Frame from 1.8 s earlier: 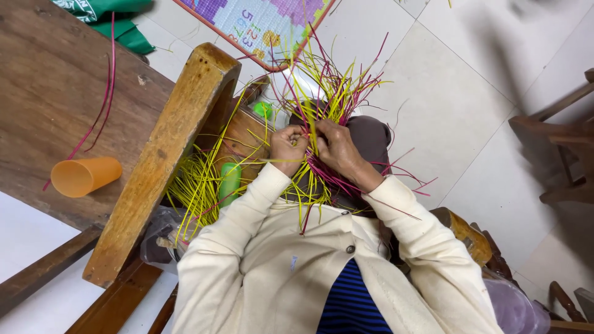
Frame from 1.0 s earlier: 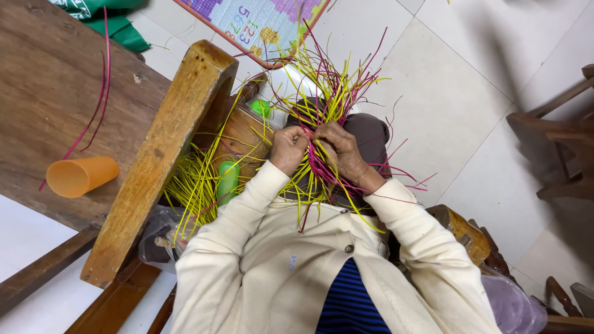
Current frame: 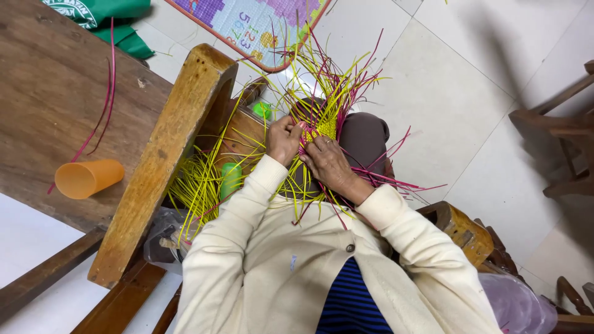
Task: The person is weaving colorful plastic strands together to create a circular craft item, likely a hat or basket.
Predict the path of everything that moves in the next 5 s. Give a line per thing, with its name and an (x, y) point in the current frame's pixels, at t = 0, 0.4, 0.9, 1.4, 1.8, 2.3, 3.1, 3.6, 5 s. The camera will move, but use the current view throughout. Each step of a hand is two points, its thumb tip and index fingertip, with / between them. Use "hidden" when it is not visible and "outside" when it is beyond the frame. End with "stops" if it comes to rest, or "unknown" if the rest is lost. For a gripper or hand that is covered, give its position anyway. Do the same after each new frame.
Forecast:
left hand: (302, 126)/(300, 129) (311, 133)/(308, 123) (308, 124)/(307, 125) (298, 128)/(299, 127) (268, 131)/(270, 132) (283, 131)/(273, 134) (295, 129)/(290, 133) (303, 130)/(293, 135) (298, 126)/(285, 132)
right hand: (300, 156)/(308, 153) (302, 161)/(309, 152) (302, 164)/(310, 156) (304, 163)/(312, 129) (302, 163)/(313, 127) (303, 164)/(313, 130) (303, 164)/(310, 131) (332, 174)/(334, 174) outside

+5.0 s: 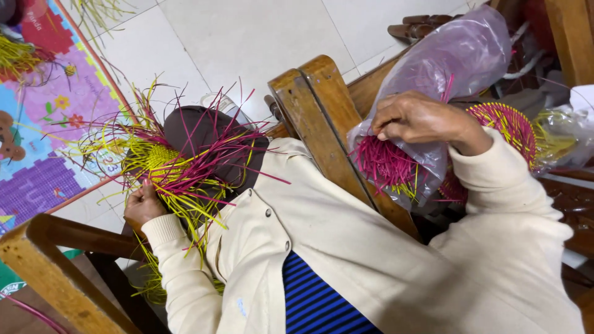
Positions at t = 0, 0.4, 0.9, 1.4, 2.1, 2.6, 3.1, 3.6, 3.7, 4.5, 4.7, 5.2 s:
single magenta strand: hidden hidden hidden hidden hidden hidden hidden (210, 164) (197, 195) (185, 114) (165, 177) (201, 124)
left hand: (146, 180)/(147, 193) (146, 179)/(147, 192) (146, 179)/(148, 192) (146, 179)/(147, 192) (145, 179)/(146, 192) (146, 179)/(147, 193) (145, 179)/(147, 191) (169, 199)/(186, 199) (182, 203)/(201, 197) (187, 196)/(193, 191) (177, 194)/(185, 197) (185, 218)/(191, 221)
right hand: (379, 138)/(375, 136) (376, 147)/(380, 149) (388, 150)/(389, 146) (381, 152)/(380, 151) (380, 155)/(377, 153) (381, 158)/(379, 157) (375, 150)/(373, 154) (217, 167)/(209, 171) (203, 193)/(193, 198) (154, 207)/(158, 203) (152, 162)/(150, 162) (213, 11)/(211, 10)

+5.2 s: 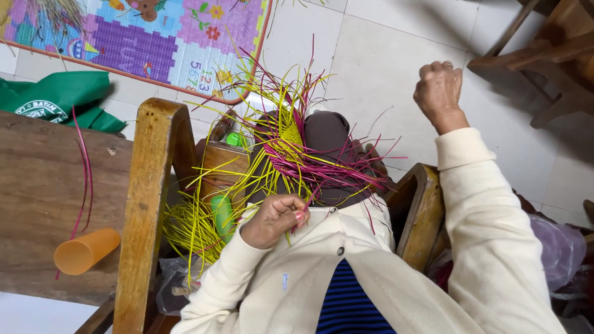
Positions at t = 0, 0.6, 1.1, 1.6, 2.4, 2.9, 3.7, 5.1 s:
single magenta strand: (357, 150) (309, 172) (335, 144) (306, 143) (274, 142) (265, 142) hidden hidden
left hand: (306, 215)/(304, 219) (300, 180)/(306, 176) (301, 195)/(310, 194) (275, 155)/(274, 151) (239, 135)/(249, 141) (249, 145)/(251, 145) (265, 142)/(260, 143) (266, 138)/(270, 143)
right hand: (425, 81)/(424, 79) (311, 174)/(312, 172) (357, 111)/(361, 110) (320, 112)/(320, 105) (293, 140)/(295, 137) (312, 105)/(306, 98) (273, 148)/(271, 145) (278, 139)/(277, 138)

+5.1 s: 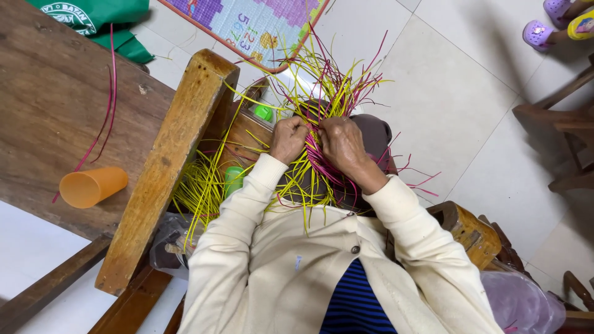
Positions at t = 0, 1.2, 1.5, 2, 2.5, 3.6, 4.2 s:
right hand: (322, 133)/(321, 132) (310, 133)/(308, 133) (314, 139)/(318, 139) (324, 136)/(323, 131) (318, 137)/(313, 135) stops

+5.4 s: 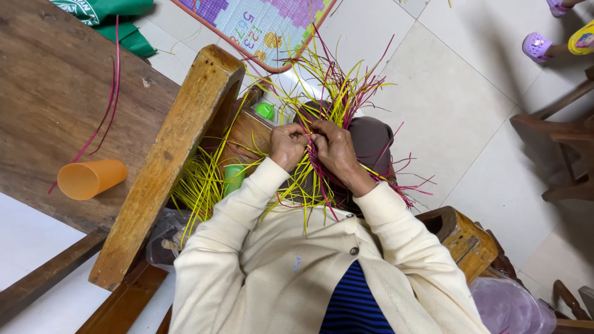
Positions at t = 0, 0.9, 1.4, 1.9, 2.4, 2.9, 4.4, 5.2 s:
right hand: (314, 134)/(311, 126) (318, 145)/(318, 145) (301, 116)/(297, 118) (320, 144)/(317, 151) (320, 142)/(317, 147) (318, 146)/(316, 146) (311, 133)/(302, 126) (312, 119)/(304, 120)

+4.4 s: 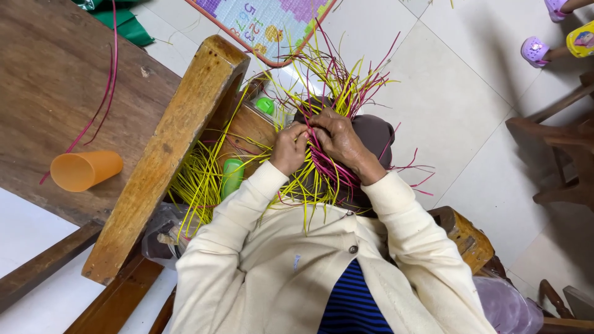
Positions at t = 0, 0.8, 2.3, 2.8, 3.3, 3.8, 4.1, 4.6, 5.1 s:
yellow and magenta unfinished weaving: (320, 129) (319, 132) (326, 129) (326, 128) (328, 131) (331, 142) (327, 132) stops
left hand: (305, 132)/(311, 134) (310, 135)/(312, 135) (307, 129)/(311, 132) (293, 111)/(293, 110) (307, 137)/(310, 126) (314, 139)/(314, 128) (310, 137)/(310, 126) (311, 132)/(311, 124) (312, 128)/(309, 120)
right hand: (315, 129)/(306, 121) (316, 115)/(309, 115) (307, 154)/(310, 151) (306, 152)/(309, 149) (307, 154)/(310, 151) (344, 203)/(340, 196) (419, 245)/(408, 246) (498, 331)/(496, 328) outside

